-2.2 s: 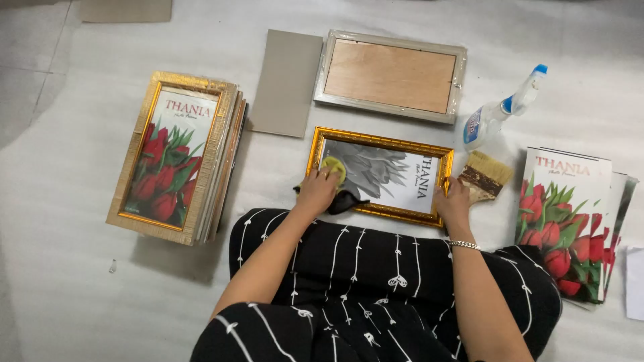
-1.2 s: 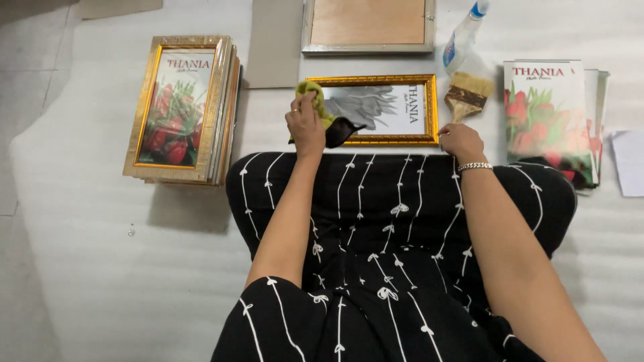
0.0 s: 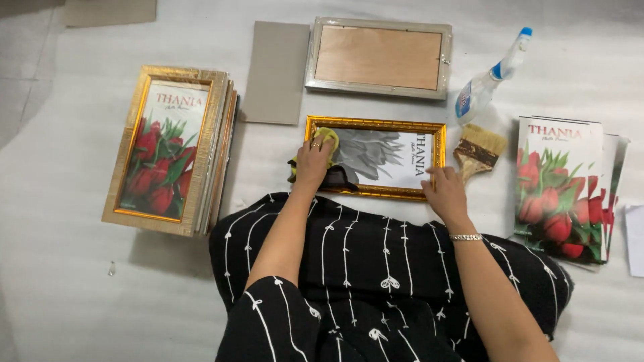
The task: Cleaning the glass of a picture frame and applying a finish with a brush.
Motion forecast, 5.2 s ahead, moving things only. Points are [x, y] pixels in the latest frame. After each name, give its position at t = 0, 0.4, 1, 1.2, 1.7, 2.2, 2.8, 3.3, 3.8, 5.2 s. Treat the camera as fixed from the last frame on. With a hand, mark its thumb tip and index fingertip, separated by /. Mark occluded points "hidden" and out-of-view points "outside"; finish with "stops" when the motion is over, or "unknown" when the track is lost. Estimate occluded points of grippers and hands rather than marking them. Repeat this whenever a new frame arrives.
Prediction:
yellow and black cleaning cloth: [325, 159] [324, 170] [337, 172] [343, 142] [376, 149] [396, 163] [401, 164] [404, 163] [408, 144] [371, 143]
left hand: [325, 152]/[331, 141] [327, 169]/[333, 161] [346, 170]/[350, 166] [350, 134]/[356, 126] [386, 141]/[387, 136] [409, 159]/[415, 155] [420, 160]/[426, 155] [419, 163]/[427, 157] [425, 138]/[430, 132] [376, 142]/[383, 135]
right hand: [423, 183]/[428, 172] [435, 176]/[446, 156] [427, 173]/[440, 152] [428, 172]/[440, 151] [430, 170]/[441, 150] [428, 170]/[440, 149] [434, 165]/[436, 150] [435, 167]/[436, 150] [438, 166]/[437, 149] [439, 165]/[439, 146]

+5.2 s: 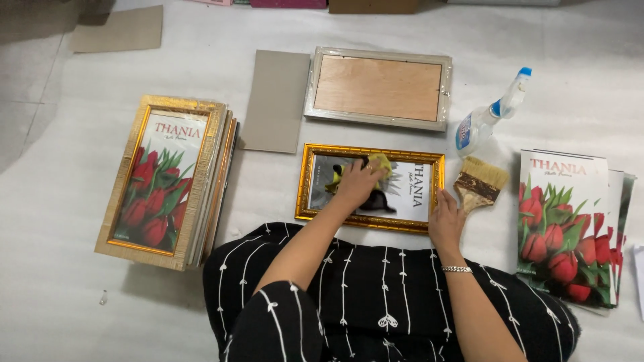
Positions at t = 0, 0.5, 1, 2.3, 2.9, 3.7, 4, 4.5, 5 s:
yellow and black cleaning cloth: [366, 181] [339, 176] [326, 196] [309, 212] [320, 174] [324, 175] [329, 201] [356, 200] [372, 194]
left hand: [371, 180]/[379, 173] [344, 174]/[353, 167] [331, 194]/[342, 189] [316, 205]/[320, 197] [325, 162]/[327, 156] [329, 170]/[334, 161] [340, 198]/[346, 193] [370, 203]/[375, 194] [385, 192]/[391, 187]

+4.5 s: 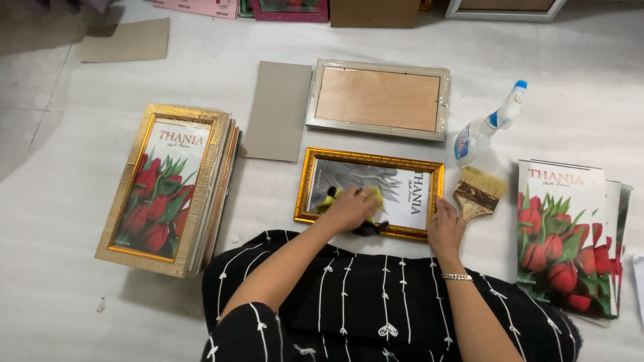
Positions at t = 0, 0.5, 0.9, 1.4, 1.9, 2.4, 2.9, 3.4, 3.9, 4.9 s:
yellow and black cleaning cloth: [357, 208] [372, 202] [377, 189] [398, 205] [396, 221] [411, 195] [320, 187] [409, 205] [317, 199] [316, 206]
left hand: [371, 211]/[376, 202] [386, 201]/[392, 195] [387, 186]/[396, 177] [408, 199]/[419, 192] [408, 222]/[419, 217] [427, 191]/[429, 185] [323, 168]/[326, 166] [431, 199]/[433, 191] [326, 196]/[325, 178] [326, 203]/[333, 192]

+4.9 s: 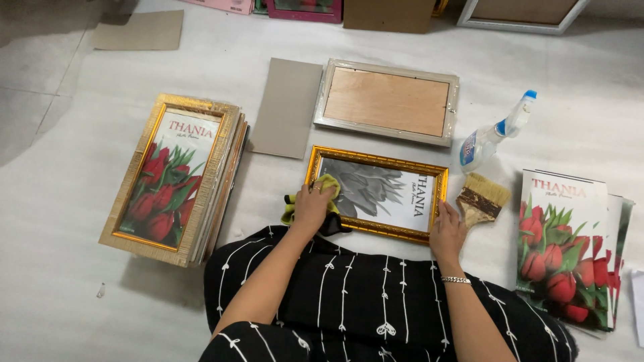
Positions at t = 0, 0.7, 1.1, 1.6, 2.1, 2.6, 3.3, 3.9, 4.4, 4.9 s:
yellow and black cleaning cloth: [316, 202] [381, 217] [308, 208] [401, 217] [313, 208] [373, 214] [318, 199] [412, 209] [327, 194] [419, 202]
left hand: [326, 200]/[334, 189] [401, 217]/[404, 213] [321, 206]/[329, 199] [423, 225]/[427, 223] [326, 212]/[335, 207] [390, 223]/[400, 212] [327, 199]/[336, 188] [431, 212]/[436, 201] [337, 188]/[334, 170] [437, 199]/[441, 188]

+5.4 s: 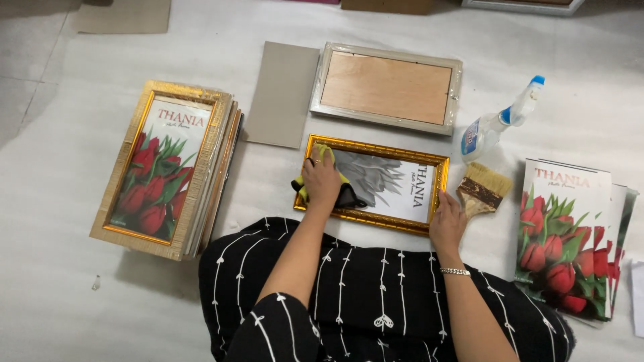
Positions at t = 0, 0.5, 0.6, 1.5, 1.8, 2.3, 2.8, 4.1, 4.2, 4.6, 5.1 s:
yellow and black cleaning cloth: [324, 178] [412, 188] [418, 186] [381, 209] [357, 176] [337, 185] [323, 205] [319, 154] [320, 157] [397, 176] [391, 177]
left hand: [331, 171]/[327, 151] [425, 188]/[428, 169] [436, 191]/[439, 173] [393, 215]/[405, 210] [365, 174]/[377, 162] [341, 187]/[357, 173] [331, 205]/[341, 193] [322, 151]/[318, 129] [324, 152]/[320, 134] [404, 163]/[403, 153] [399, 170]/[406, 154]

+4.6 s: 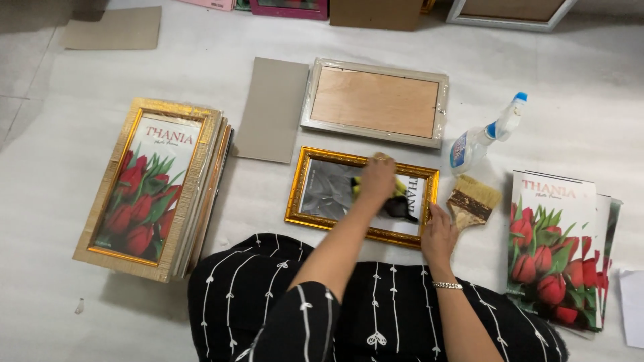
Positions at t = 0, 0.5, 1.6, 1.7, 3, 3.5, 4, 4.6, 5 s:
yellow and black cleaning cloth: [384, 187] [378, 188] [416, 206] [412, 220] [327, 226] [312, 220] [394, 231] [272, 213] [296, 187]
left hand: [390, 175]/[389, 164] [386, 182]/[392, 166] [424, 201]/[435, 192] [420, 214]/[435, 207] [339, 229]/[347, 227] [329, 219]/[336, 220] [422, 239]/[421, 243] [289, 214]/[291, 208] [307, 171]/[308, 160]
right hand: [430, 222]/[429, 203] [429, 222]/[429, 204] [449, 208]/[463, 195] [457, 212]/[472, 199] [427, 214]/[432, 200] [434, 211]/[442, 196] [436, 214]/[445, 198] [428, 215]/[443, 199] [426, 216]/[441, 199]

